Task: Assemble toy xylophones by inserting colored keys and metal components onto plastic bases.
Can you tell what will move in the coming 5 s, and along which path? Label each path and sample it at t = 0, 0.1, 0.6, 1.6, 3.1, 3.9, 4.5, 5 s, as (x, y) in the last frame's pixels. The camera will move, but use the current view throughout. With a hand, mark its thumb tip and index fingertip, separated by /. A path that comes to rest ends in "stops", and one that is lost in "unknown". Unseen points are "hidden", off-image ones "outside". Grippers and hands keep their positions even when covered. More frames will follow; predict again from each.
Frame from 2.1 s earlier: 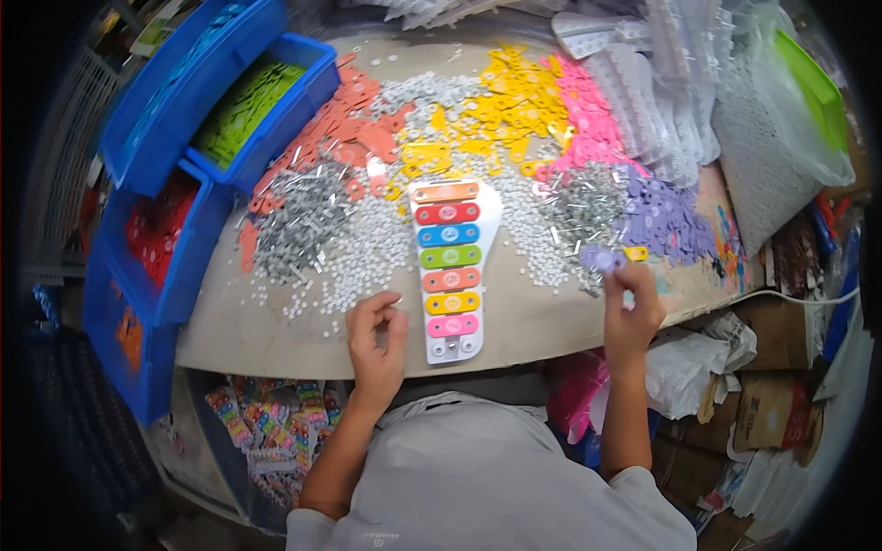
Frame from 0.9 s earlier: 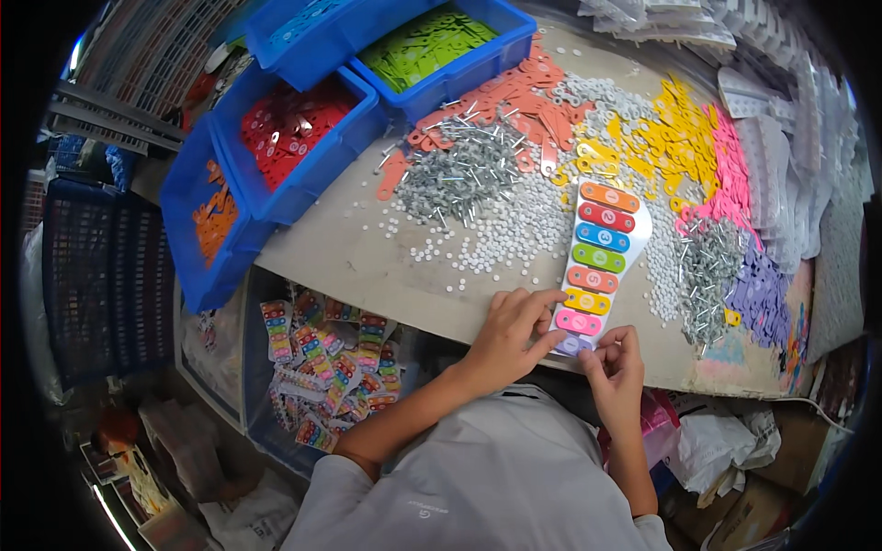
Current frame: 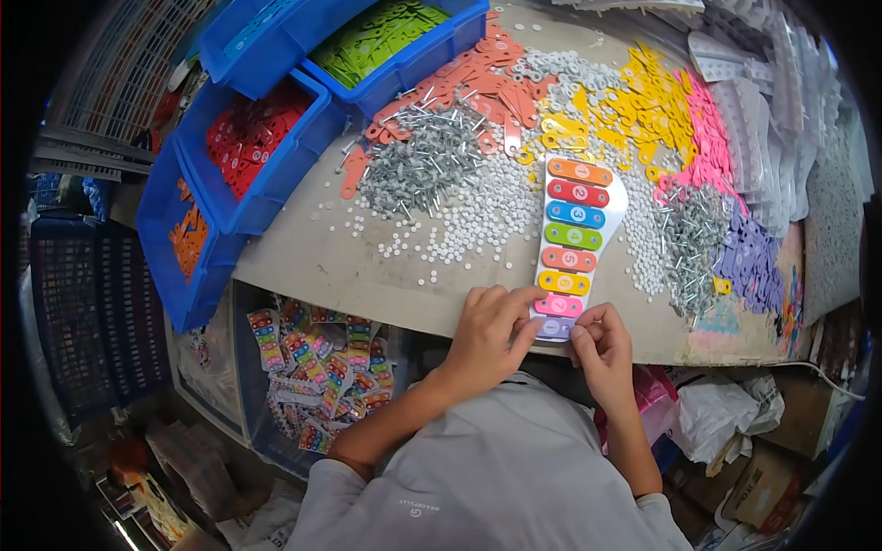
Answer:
left hand: (537, 324)/(541, 297) (535, 323)/(538, 295) (386, 193)/(385, 167) (346, 142)/(343, 135) (494, 185)/(498, 182) (565, 158)/(553, 163) (572, 168)/(554, 172) (373, 143)/(373, 130)
right hand: (574, 329)/(580, 328) (573, 328)/(580, 325) (615, 296)/(619, 303) (627, 299)/(630, 302) (634, 218)/(636, 219) (609, 175)/(614, 182) (601, 177)/(614, 197) (674, 229)/(665, 226)

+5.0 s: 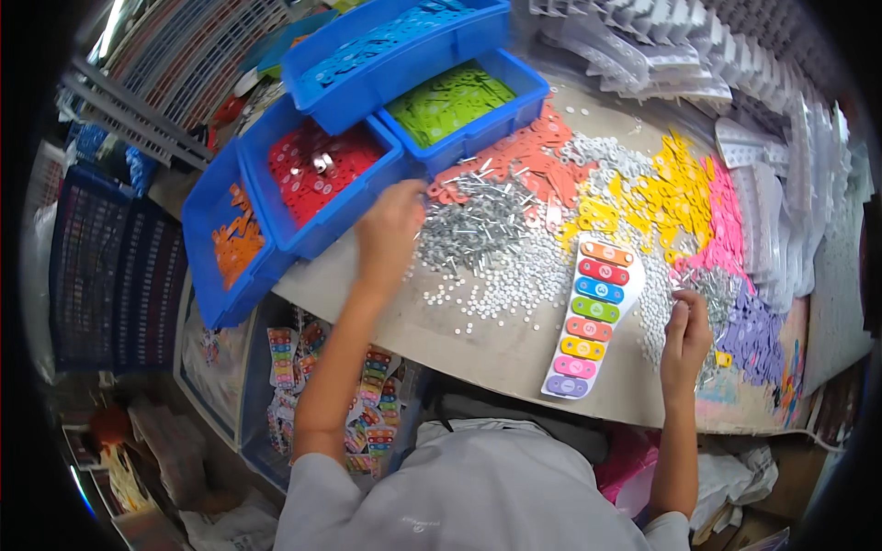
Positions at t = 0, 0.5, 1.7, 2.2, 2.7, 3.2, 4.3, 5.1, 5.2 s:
left hand: (423, 202)/(424, 190) (361, 223)/(363, 217) (507, 336)/(508, 328) (528, 302)/(530, 296) (570, 268)/(574, 270) (582, 253)/(572, 258) (425, 214)/(423, 210) (444, 283)/(442, 278) (478, 307)/(478, 302)
right hand: (676, 300)/(668, 297) (732, 332)/(734, 325) (724, 299)/(726, 301) (684, 304)/(685, 310) (622, 284)/(625, 292) (623, 268)/(630, 270) (675, 299)/(676, 303) (727, 305)/(730, 299) (725, 305)/(729, 300)

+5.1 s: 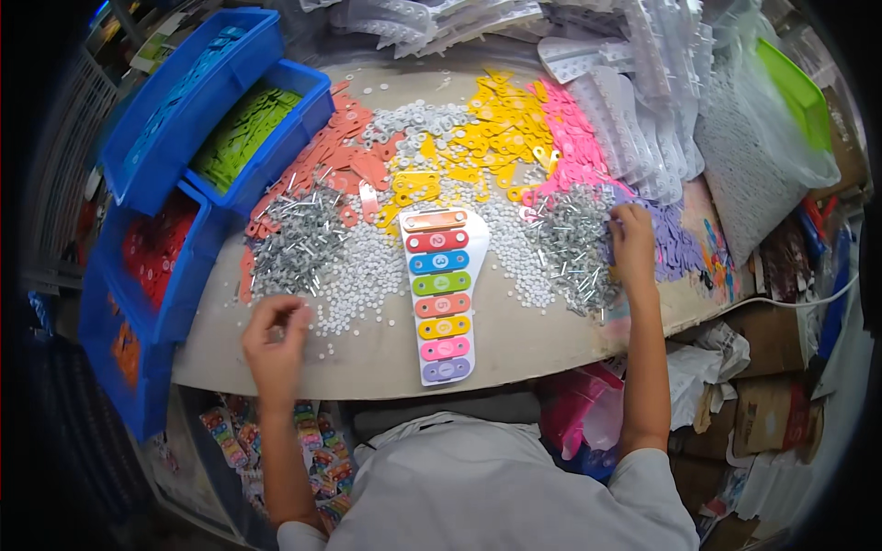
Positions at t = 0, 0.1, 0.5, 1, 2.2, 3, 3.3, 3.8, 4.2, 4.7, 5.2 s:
green plastic basket: (795, 94) (795, 94) (795, 94) (795, 94) (795, 94) (795, 94) (795, 94) (795, 94) (795, 94) (795, 94) (828, 123)
white woven sack: (696, 375) (696, 375) (696, 375) (696, 375) (696, 375) (696, 375) (696, 375) (649, 371) (626, 369) (657, 371) (640, 373)
left hand: (297, 310)/(294, 307) (337, 323)/(335, 317) (407, 283)/(411, 278) (422, 258)/(424, 257) (440, 255)/(420, 230) (236, 257)/(222, 237) (264, 332)/(231, 315) (385, 372)/(366, 356) (364, 368)/(345, 356) (544, 394)/(564, 390) (580, 365)/(593, 344)
right hand: (615, 221)/(616, 214) (613, 222)/(616, 216) (580, 236)/(581, 234) (476, 256)/(481, 249) (465, 252)/(480, 223) (506, 339)/(509, 340) (622, 393)/(625, 390) (588, 376)/(588, 368) (581, 403)/(579, 397) (694, 389)/(701, 384) (804, 130)/(825, 126)

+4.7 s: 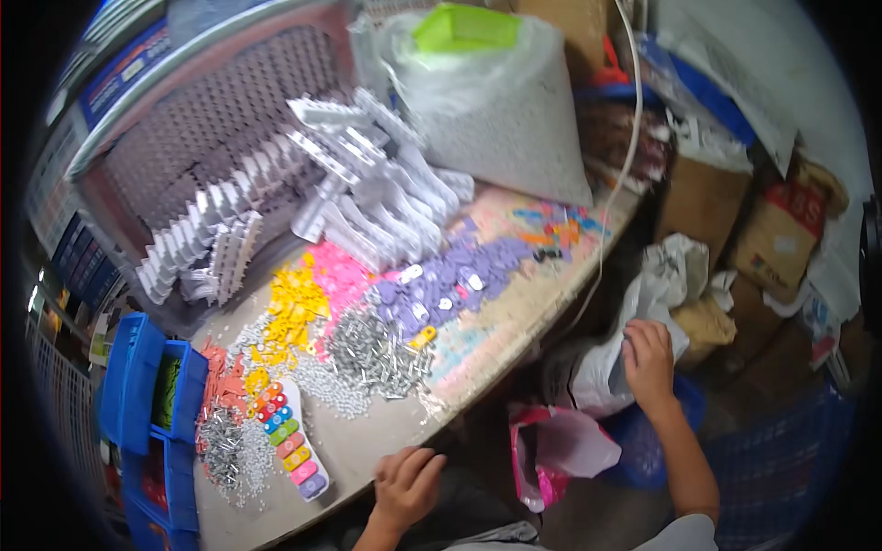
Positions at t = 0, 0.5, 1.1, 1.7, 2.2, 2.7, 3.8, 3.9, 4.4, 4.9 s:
green plastic basket: (466, 29) (464, 32) (491, 28) (562, 228) (605, 260) (687, 342) hidden hidden hidden hidden
left hand: (431, 472)/(437, 461) (465, 429)/(454, 406) (480, 430)/(477, 410) unknown
right hand: (626, 344)/(627, 333) (474, 46)/(483, 13) (516, 14)/(520, 21) (630, 258)/(626, 246) (657, 310)/(651, 303) (726, 368)/(729, 360) (635, 336)/(643, 327) (630, 339)/(637, 328) (609, 365)/(614, 351) (603, 402)/(611, 386)

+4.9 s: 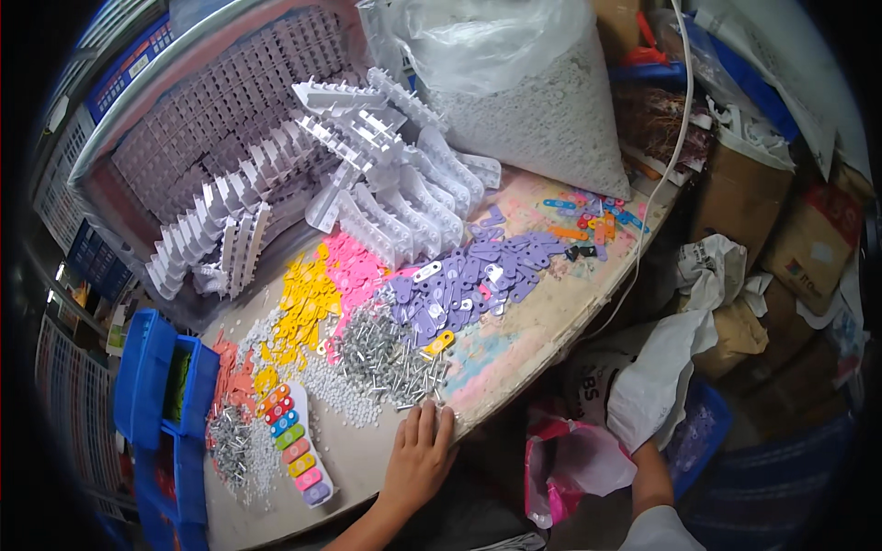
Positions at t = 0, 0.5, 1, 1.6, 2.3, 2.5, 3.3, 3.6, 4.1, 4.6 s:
green plastic basket: hidden (685, 399) (705, 403) (734, 401) (562, 287) (516, 280) (488, 277) (478, 278) (455, 282) (588, 236)
bunch of silver-white pins: hidden hidden (685, 372) (718, 367) (510, 287) (470, 283) (441, 309) (437, 317) (421, 337) (419, 344)
left hand: (454, 450)/(448, 411) (455, 447)/(449, 409) (453, 446)/(447, 406) (470, 432)/(444, 393) (462, 368)/(432, 337) (455, 363)/(417, 333) unknown
right hand: (630, 411)/(639, 395) (673, 407)/(660, 402) (710, 430)/(697, 423) (746, 439)/(734, 430) (633, 313)/(629, 290) (584, 300)/(595, 274) (536, 313)/(570, 261) (528, 328)/(570, 268) (504, 352)/(563, 280) (658, 349)/(702, 306)

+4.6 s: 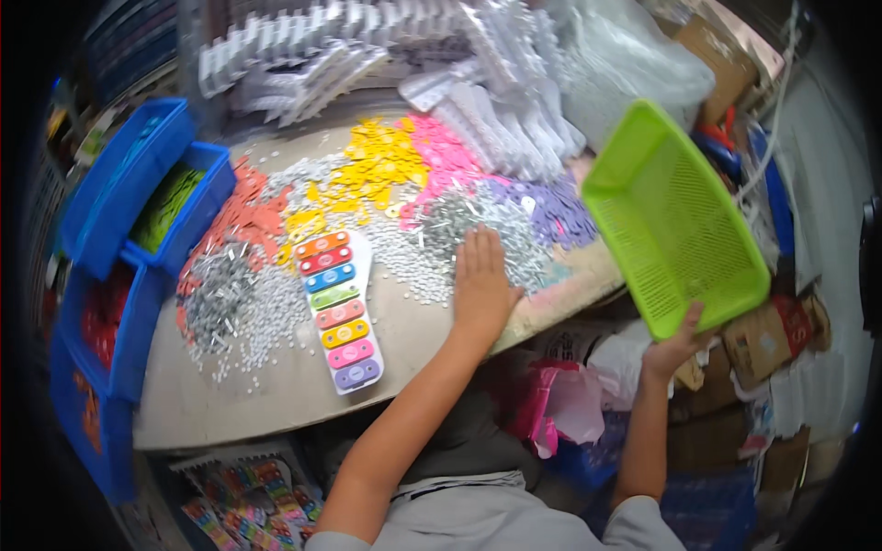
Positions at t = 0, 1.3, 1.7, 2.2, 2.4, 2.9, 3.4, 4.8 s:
green plastic basket: (673, 220) hidden hidden hidden (634, 401) (657, 396) hidden (649, 392)
left hand: (524, 290)/(494, 232) (478, 376)/(472, 314) (475, 374)/(473, 312) (477, 369)/(478, 310) (476, 367)/(480, 308) (472, 363)/(478, 307) (470, 372)/(472, 313) (471, 363)/(477, 314)
right hand: (697, 308)/(718, 299) (582, 337)/(588, 332) (581, 341)/(582, 337) (610, 379)/(605, 374) (619, 408)/(614, 401) (651, 416)/(649, 413) (652, 342)/(650, 342) (653, 407)/(641, 400)

